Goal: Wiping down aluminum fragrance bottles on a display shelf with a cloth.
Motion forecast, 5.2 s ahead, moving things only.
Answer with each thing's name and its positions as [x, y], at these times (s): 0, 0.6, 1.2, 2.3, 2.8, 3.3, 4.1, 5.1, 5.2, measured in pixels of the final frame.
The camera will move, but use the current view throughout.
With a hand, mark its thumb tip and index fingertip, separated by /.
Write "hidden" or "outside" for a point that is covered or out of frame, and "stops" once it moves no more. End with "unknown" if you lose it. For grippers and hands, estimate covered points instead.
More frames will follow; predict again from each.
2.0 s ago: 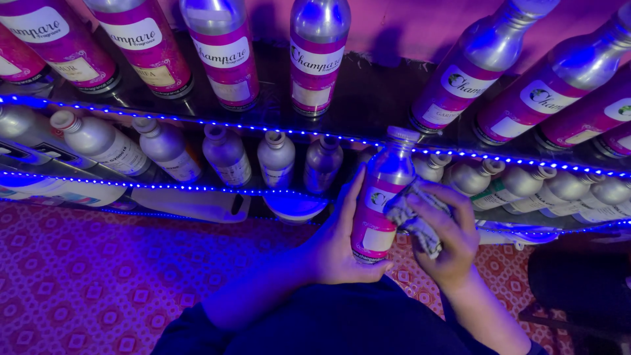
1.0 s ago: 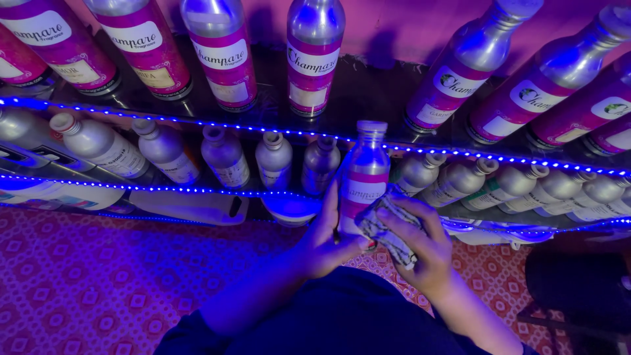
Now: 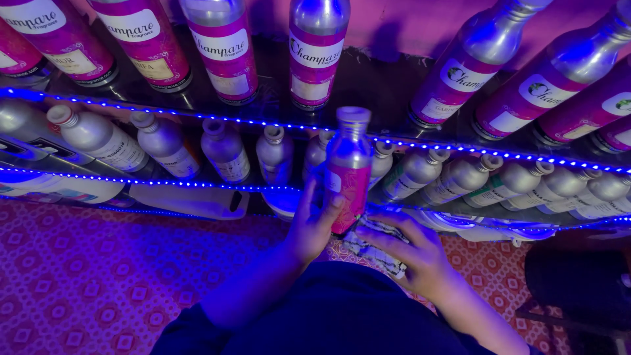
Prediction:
aluminum bottle with pink label: [347, 176] [349, 181] [352, 183] [364, 200] [371, 207] [356, 196] [373, 221] [384, 235] [382, 230]
striped cleaning cloth: [376, 246] [377, 236] [375, 237] [392, 231] [404, 219] [387, 242] [421, 215] [407, 206] [417, 211]
left hand: [343, 205]/[333, 171] [331, 196]/[347, 170] [348, 199]/[347, 166] [353, 205]/[368, 177] [363, 222]/[365, 190] [359, 223]/[355, 183] [385, 260]/[380, 215] [382, 270]/[374, 213] [380, 257]/[377, 213]
right hand: [367, 258]/[359, 234] [368, 244]/[362, 220] [369, 243]/[365, 219] [381, 238]/[377, 209] [398, 219]/[394, 196] [377, 247]/[374, 219] [410, 210]/[405, 189] [400, 212]/[399, 194] [414, 210]/[407, 193]

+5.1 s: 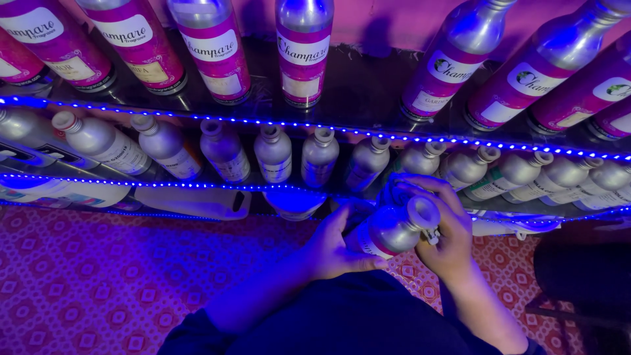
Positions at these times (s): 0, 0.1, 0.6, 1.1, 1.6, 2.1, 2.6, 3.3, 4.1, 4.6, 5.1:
aluminum bottle with pink label: [386, 232] [384, 227] [372, 221] [377, 214] [380, 224] [361, 203] [362, 195] [336, 206] [318, 180] [370, 205] [321, 182]
striped cleaning cloth: [409, 202] [419, 207] [419, 214] [425, 210] [422, 215] [401, 214] [397, 219] [400, 218] [372, 239] [410, 206] [361, 232]
left hand: [385, 267]/[376, 210] [383, 254]/[379, 210] [381, 259]/[373, 205] [362, 220]/[372, 190] [380, 258]/[380, 216] [344, 200]/[358, 177] [360, 204]/[363, 174] [302, 224]/[350, 237] [353, 188]/[330, 165] [383, 225]/[373, 194] [312, 199]/[314, 168]
right hand: [403, 208]/[400, 191] [416, 206]/[409, 189] [411, 209]/[403, 188] [416, 204]/[409, 182] [407, 203]/[398, 183] [393, 222]/[394, 197] [390, 219]/[385, 195] [388, 206]/[389, 197] [379, 222]/[384, 216] [399, 200]/[406, 180] [365, 256]/[356, 218]

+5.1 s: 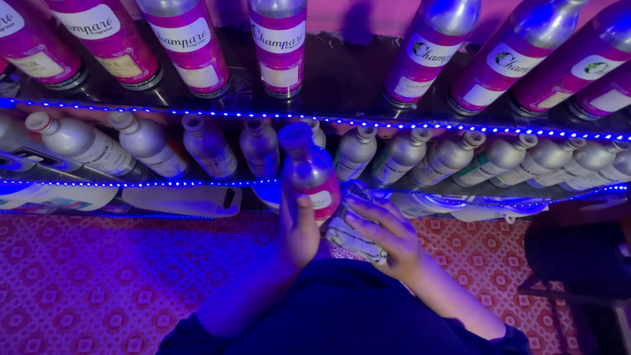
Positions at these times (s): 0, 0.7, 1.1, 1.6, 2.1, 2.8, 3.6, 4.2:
aluminum bottle with pink label: [311, 180] [355, 198] [338, 190] [347, 198] [363, 208] [362, 208] [352, 190] [360, 67]
striped cleaning cloth: [353, 229] [378, 212] [360, 223] [370, 220] [387, 217] [389, 219] [378, 223] [377, 218]
left hand: [302, 198]/[304, 166] [354, 217]/[343, 183] [333, 210]/[327, 175] [343, 219]/[337, 184] [363, 230]/[360, 189] [361, 231]/[361, 190] [338, 212]/[341, 163] [388, 104]/[343, 38]
right hand: [358, 253]/[347, 216] [378, 235]/[379, 215] [360, 245]/[355, 232] [368, 245]/[367, 229] [387, 233]/[395, 213] [388, 234]/[396, 217] [379, 244]/[379, 227] [381, 244]/[385, 218]

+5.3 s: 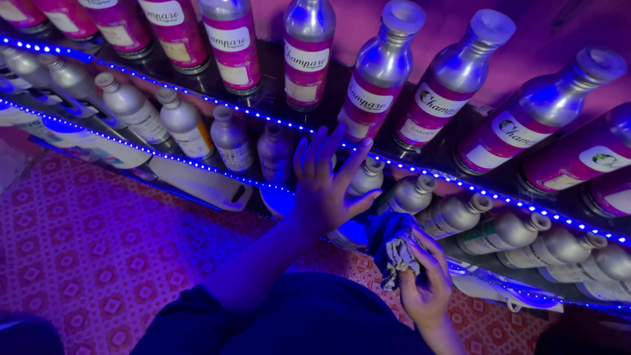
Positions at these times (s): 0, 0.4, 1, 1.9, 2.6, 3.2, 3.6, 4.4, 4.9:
aluminum bottle with pink label: [443, 92] [443, 92] [443, 92] [436, 157] [419, 272] [356, 257] [323, 248] [414, 255] [427, 223]
striped cleaning cloth: [392, 247] [402, 249] [405, 251] [407, 253] [393, 231] [352, 230] [340, 232] [425, 287] [466, 243]
left hand: [378, 190]/[368, 141] [382, 175]/[369, 129] [411, 153]/[393, 105] [425, 164]/[427, 160] [415, 296]/[429, 306] [367, 292]/[370, 283] [346, 292]/[338, 274] [388, 296]/[401, 227] [415, 261]/[411, 206]
right hand: [401, 268]/[409, 246] [410, 267]/[417, 246] [409, 269]/[419, 249] [414, 270]/[426, 253] [386, 281]/[404, 249] [350, 276]/[377, 247] [324, 272]/[346, 244] [394, 285]/[441, 262] [465, 266]/[486, 213]

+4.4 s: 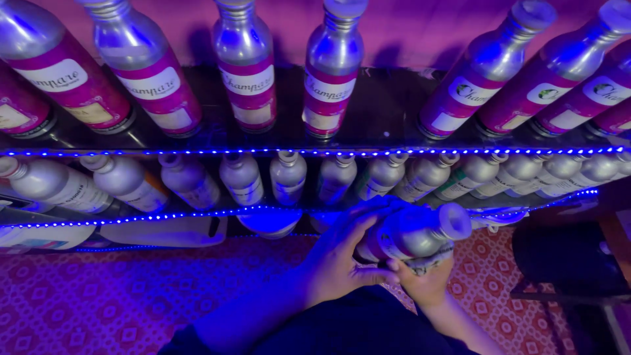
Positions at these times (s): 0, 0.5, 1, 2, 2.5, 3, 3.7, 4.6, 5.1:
aluminum bottle with pink label: [406, 235] [394, 202] [410, 210] [367, 229] [377, 214] [383, 224] [384, 227] [395, 228] [396, 231]
striped cleaning cloth: [419, 251] [445, 202] [411, 185] [374, 198] [421, 224] [392, 197] [408, 206] [411, 202] [410, 200]
left hand: [395, 282]/[384, 211] [407, 237]/[386, 185] [403, 246]/[380, 193] [328, 257]/[338, 217] [369, 248]/[351, 201] [371, 258]/[353, 213] [374, 275]/[355, 201] [353, 259]/[360, 223] [345, 259]/[353, 221]
right hand: [392, 261]/[426, 223] [454, 226]/[452, 166] [450, 229]/[414, 171] [404, 236]/[393, 203] [497, 239]/[412, 174] [419, 234]/[400, 179] [423, 217]/[413, 191] [440, 225]/[430, 194] [447, 229]/[435, 193]

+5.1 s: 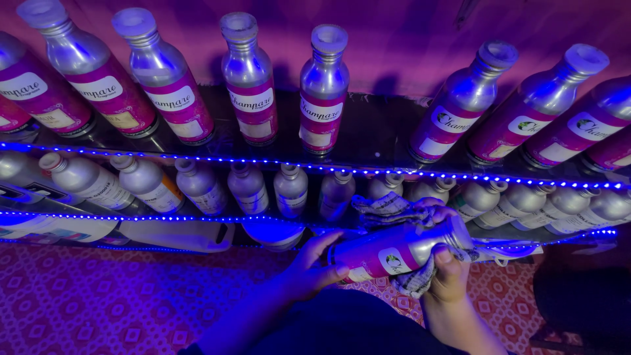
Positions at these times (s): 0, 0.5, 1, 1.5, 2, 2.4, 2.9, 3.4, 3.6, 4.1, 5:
aluminum bottle with pink label: [394, 251] [389, 252] [385, 245] [367, 228] [333, 224] [389, 215] [384, 229] [386, 235] [377, 222] [359, 212] [374, 223]
striped cleaning cloth: [406, 222] [406, 222] [403, 220] [394, 234] [413, 206] [432, 218] [413, 250] [420, 260] [401, 252] [379, 261] [406, 254]
left hand: [341, 272]/[354, 237] [341, 280]/[353, 236] [358, 278]/[354, 228] [363, 272]/[355, 222] [350, 279]/[346, 228] [395, 265]/[372, 203] [387, 275]/[380, 214] [379, 270]/[368, 204] [371, 247]/[377, 208] [346, 237]/[348, 190] [371, 249]/[371, 208]
right hand: [438, 253]/[432, 218] [436, 257]/[431, 222] [418, 251]/[418, 213] [357, 287]/[403, 208] [452, 223]/[451, 185] [414, 218]/[410, 200] [392, 259]/[414, 236] [395, 260]/[435, 249] [376, 265]/[408, 245] [361, 276]/[373, 252] [391, 255]/[408, 238]

